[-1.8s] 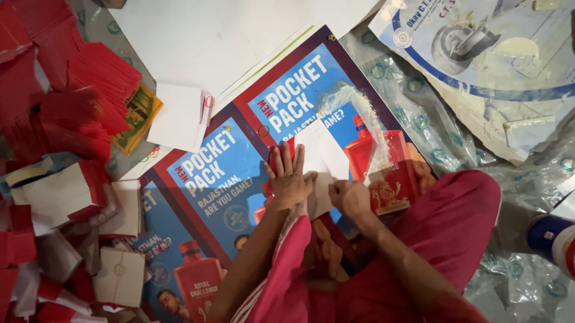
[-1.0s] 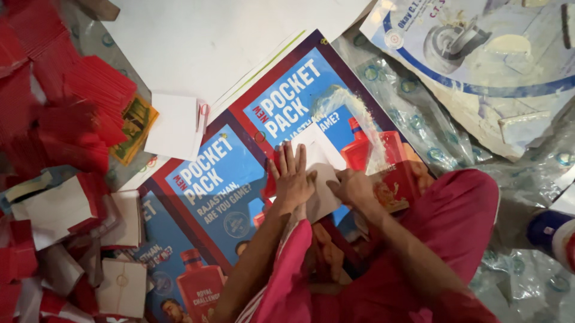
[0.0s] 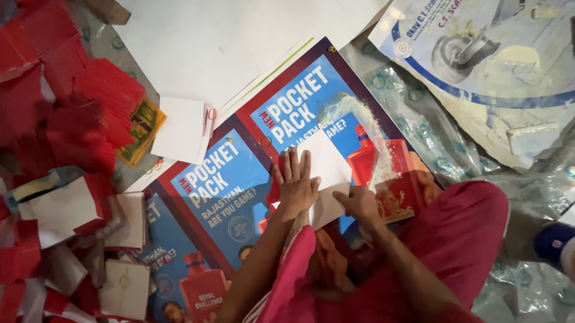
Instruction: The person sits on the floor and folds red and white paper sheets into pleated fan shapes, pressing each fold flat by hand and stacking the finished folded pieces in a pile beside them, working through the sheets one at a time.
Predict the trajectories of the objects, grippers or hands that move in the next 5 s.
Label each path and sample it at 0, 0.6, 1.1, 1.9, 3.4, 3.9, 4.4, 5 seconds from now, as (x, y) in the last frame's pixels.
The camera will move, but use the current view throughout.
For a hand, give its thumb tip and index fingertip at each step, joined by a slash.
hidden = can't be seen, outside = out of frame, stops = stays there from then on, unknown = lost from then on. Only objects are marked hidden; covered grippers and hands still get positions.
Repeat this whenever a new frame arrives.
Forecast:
right hand: (335, 193)/(337, 200) (339, 167)/(339, 163) (338, 164)/(341, 162) (344, 162)/(349, 159) (342, 180)/(346, 176) (337, 181)/(348, 185) (341, 183)/(349, 185) (339, 174)/(340, 173)

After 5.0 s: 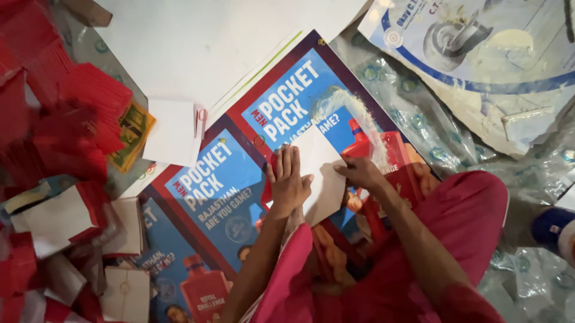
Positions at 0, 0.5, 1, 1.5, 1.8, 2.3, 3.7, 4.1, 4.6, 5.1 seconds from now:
stack of red and white paper sheets: (317, 172) (314, 174) (303, 172) (303, 171) (302, 170) (303, 172) (305, 171) (308, 175) (311, 180) (312, 178)
left hand: (312, 176)/(294, 148) (310, 178)/(293, 149) (292, 167)/(283, 148) (286, 155)/(278, 153) (285, 156)/(280, 153) (287, 155)/(280, 154) (298, 187)/(279, 166) (297, 181)/(277, 161) stops
right hand: (336, 169)/(336, 169) (337, 168)/(344, 164) (308, 170)/(314, 165) (311, 172)/(315, 167) (310, 172)/(314, 166) (309, 173)/(314, 167) (322, 162)/(321, 159) (306, 162)/(311, 151) (303, 169)/(301, 161) (303, 162)/(304, 152)

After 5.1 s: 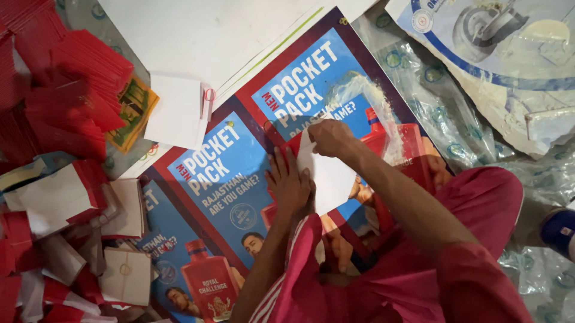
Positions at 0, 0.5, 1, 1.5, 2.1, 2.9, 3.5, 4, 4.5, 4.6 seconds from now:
stack of red and white paper sheets: (323, 169) (326, 161) (326, 162) (327, 164) (336, 160) (351, 146) stops
left hand: (306, 171)/(287, 150) (312, 169)/(305, 145) (312, 179)/(310, 146) (308, 177)/(312, 146) (322, 171)/(327, 139) (336, 155)/(343, 121) stops
right hand: (314, 152)/(316, 141) (343, 143)/(353, 127) (340, 164)/(346, 163) (350, 162)/(350, 172) (363, 157)/(367, 167) (378, 139)/(381, 144) stops

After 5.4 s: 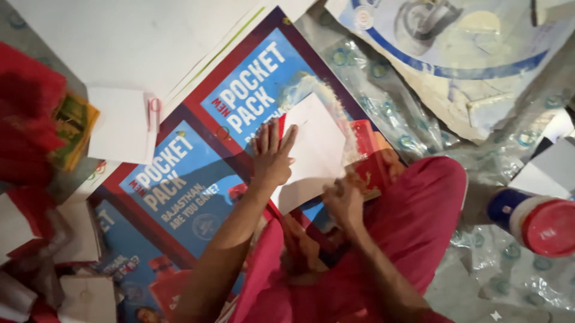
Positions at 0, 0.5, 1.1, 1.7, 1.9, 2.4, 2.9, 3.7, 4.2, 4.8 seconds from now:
stack of red and white paper sheets: (305, 151) (304, 142) (307, 139) (299, 120) (300, 125) (300, 136) (301, 136) (301, 132) (301, 133) (310, 134)
small glue spreader card: (488, 112) (488, 112) (488, 112) (488, 112) (488, 112) (468, 115) (476, 105) (461, 35) (483, 32) (362, 115)
left hand: (294, 161)/(294, 126) (289, 154)/(296, 123) (296, 147)/(299, 118) (292, 126)/(287, 104) (291, 135)/(286, 110) (302, 157)/(284, 114) (302, 157)/(285, 115) (305, 153)/(285, 112) (303, 155)/(284, 111) (313, 153)/(290, 115)
right hand: (328, 187)/(332, 188) (300, 138)/(319, 115) (303, 134)/(322, 111) (295, 130)/(313, 107) (290, 131)/(307, 106) (469, 113)/(504, 95) (518, 96)/(525, 92) (491, 15)/(482, 27) (498, 16)/(499, 29) (363, 103)/(370, 106)

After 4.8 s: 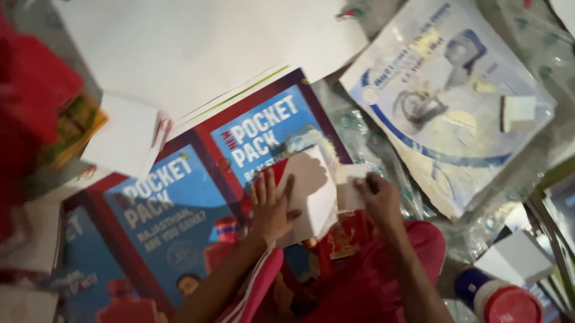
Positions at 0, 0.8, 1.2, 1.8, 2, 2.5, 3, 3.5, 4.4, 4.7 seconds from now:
small glue spreader card: (352, 186) (330, 186) (321, 197) (343, 187) (349, 167) (338, 173) (332, 188) (334, 162) (332, 192) (331, 198)
left hand: (303, 213)/(289, 175) (307, 226)/(287, 173) (304, 216)/(287, 168) (308, 225)/(287, 168) (309, 225)/(288, 170) (306, 215)/(287, 167) (309, 224)/(288, 168) stops
right hand: (358, 180)/(363, 184) (322, 185)/(328, 184) (316, 192)/(325, 192) (338, 179)/(350, 180) (343, 165)/(355, 167) (337, 167)/(344, 167) (334, 177)/(333, 175) (337, 157)/(342, 158) (325, 194)/(332, 193) (320, 198)/(329, 200)

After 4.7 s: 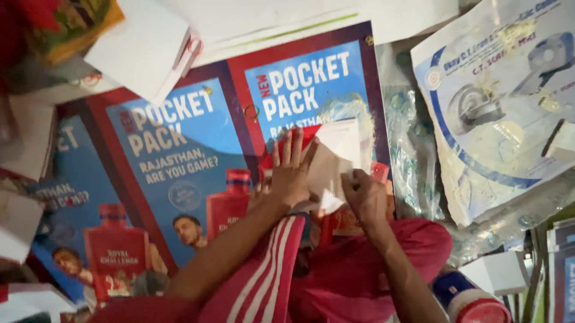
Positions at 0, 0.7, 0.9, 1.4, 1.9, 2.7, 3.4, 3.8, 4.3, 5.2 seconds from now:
small glue spreader card: (344, 178) (346, 188) (346, 192) (370, 173) (383, 135) (349, 142) (318, 151) (333, 134) (340, 135) (329, 149)
left hand: (316, 197)/(314, 138) (313, 198)/(312, 139) (314, 200)/(313, 139) (313, 202)/(311, 140) (320, 191)/(313, 137) (322, 183)/(285, 128) stops
right hand: (338, 178)/(345, 182) (336, 190)/(345, 193) (349, 189)/(358, 194) (364, 170)/(371, 175) (384, 135)/(391, 145) (352, 144)/(354, 146) (324, 153)/(322, 154) (343, 137)/(340, 137) (358, 131)/(359, 127) (350, 154)/(342, 153)

